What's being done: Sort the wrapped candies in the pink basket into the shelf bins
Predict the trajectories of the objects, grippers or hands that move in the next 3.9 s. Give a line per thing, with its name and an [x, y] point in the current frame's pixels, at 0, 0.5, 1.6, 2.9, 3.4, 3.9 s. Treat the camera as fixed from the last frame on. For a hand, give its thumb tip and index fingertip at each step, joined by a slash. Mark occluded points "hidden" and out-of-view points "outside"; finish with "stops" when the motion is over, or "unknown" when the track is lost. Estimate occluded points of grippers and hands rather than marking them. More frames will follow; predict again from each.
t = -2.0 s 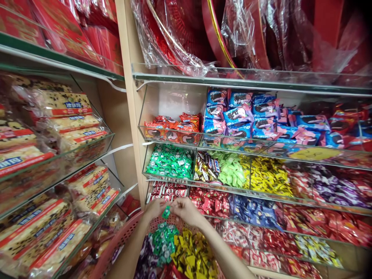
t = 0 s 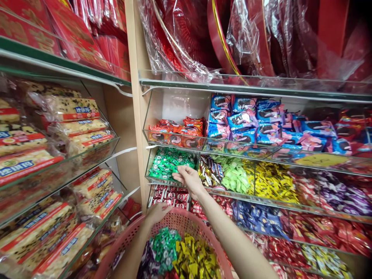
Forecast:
pink plastic basket of candies: [166, 253] [165, 258] [166, 259] hidden [169, 247] [170, 238]
green wrapped candy: [176, 170] [175, 195] hidden hidden hidden hidden
right hand: [177, 166]/[178, 168] [178, 195]/[176, 192] [184, 193]/[180, 194] [180, 200]/[180, 200] [175, 198]/[173, 200] [183, 171]/[181, 171]

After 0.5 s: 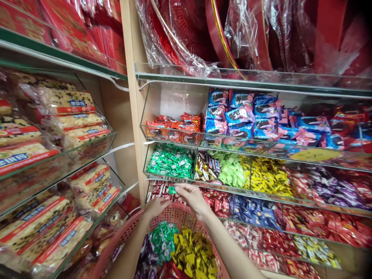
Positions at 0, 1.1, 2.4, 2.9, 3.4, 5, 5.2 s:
pink plastic basket of candies: [163, 250] [164, 250] hidden [166, 239] [168, 231] [163, 238] [160, 239]
green wrapped candy: hidden hidden hidden hidden hidden [191, 216] [192, 208]
right hand: [175, 189]/[173, 187] [181, 187]/[177, 188] [177, 194]/[178, 194] [173, 192]/[170, 194] [180, 166]/[179, 166] [198, 226]/[197, 224] [200, 218]/[197, 215]

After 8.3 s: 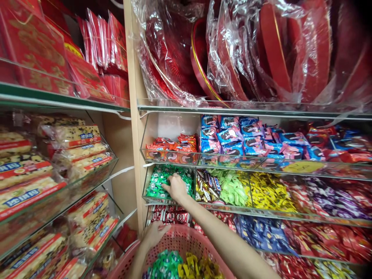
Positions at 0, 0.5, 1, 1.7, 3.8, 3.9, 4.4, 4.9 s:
pink plastic basket of candies: [172, 263] [173, 256] [169, 278] [171, 274] hidden outside [170, 273] [169, 266]
green wrapped candy: hidden hidden hidden hidden [175, 228] [173, 241] hidden hidden
right hand: [164, 184]/[168, 183] [167, 186]/[168, 181] [178, 230]/[174, 221] [179, 192]/[179, 188] [181, 233]/[175, 224] [181, 240]/[174, 227] [167, 183]/[167, 180] [166, 187]/[166, 183]

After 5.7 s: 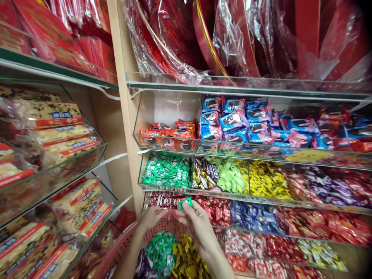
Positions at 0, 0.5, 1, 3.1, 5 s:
pink plastic basket of candies: [162, 254] [161, 259] [162, 258] [162, 263] hidden
green wrapped candy: [185, 204] [182, 212] hidden hidden hidden
right hand: [184, 203]/[184, 205] [185, 212]/[183, 213] [177, 221]/[177, 213] [169, 208]/[169, 205] [173, 195]/[171, 187]

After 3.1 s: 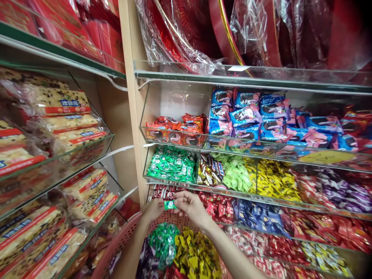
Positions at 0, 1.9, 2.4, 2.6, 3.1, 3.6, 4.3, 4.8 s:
green wrapped candy: hidden [175, 186] [176, 201] [170, 220] hidden hidden hidden hidden
green wrapped candy: hidden hidden hidden hidden hidden hidden [180, 189] [174, 221]
right hand: [173, 201]/[173, 198] [178, 188]/[175, 180] [177, 200]/[178, 197] [172, 216]/[173, 213] [185, 179]/[180, 177] [188, 175]/[183, 178] [185, 186]/[184, 185] [179, 216]/[179, 213]

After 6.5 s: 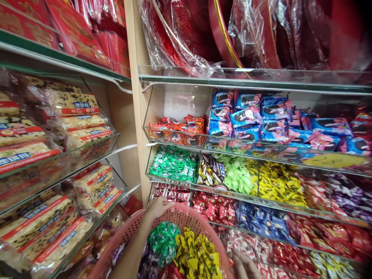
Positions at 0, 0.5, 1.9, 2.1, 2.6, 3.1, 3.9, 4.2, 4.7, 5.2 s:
pink plastic basket of candies: [164, 250] [166, 252] [171, 240] [170, 243] [168, 248] [168, 248] [170, 244] [169, 244] [168, 249] [167, 249]
green wrapped candy: hidden hidden [179, 175] [179, 184] [180, 206] hidden hidden hidden hidden hidden
green wrapped candy: hidden hidden hidden hidden hidden hidden hidden hidden [179, 184] [176, 215]
left hand: [173, 202]/[165, 208] [175, 203]/[168, 208] [177, 201]/[170, 205] [177, 202]/[172, 204] [176, 202]/[170, 207] stops

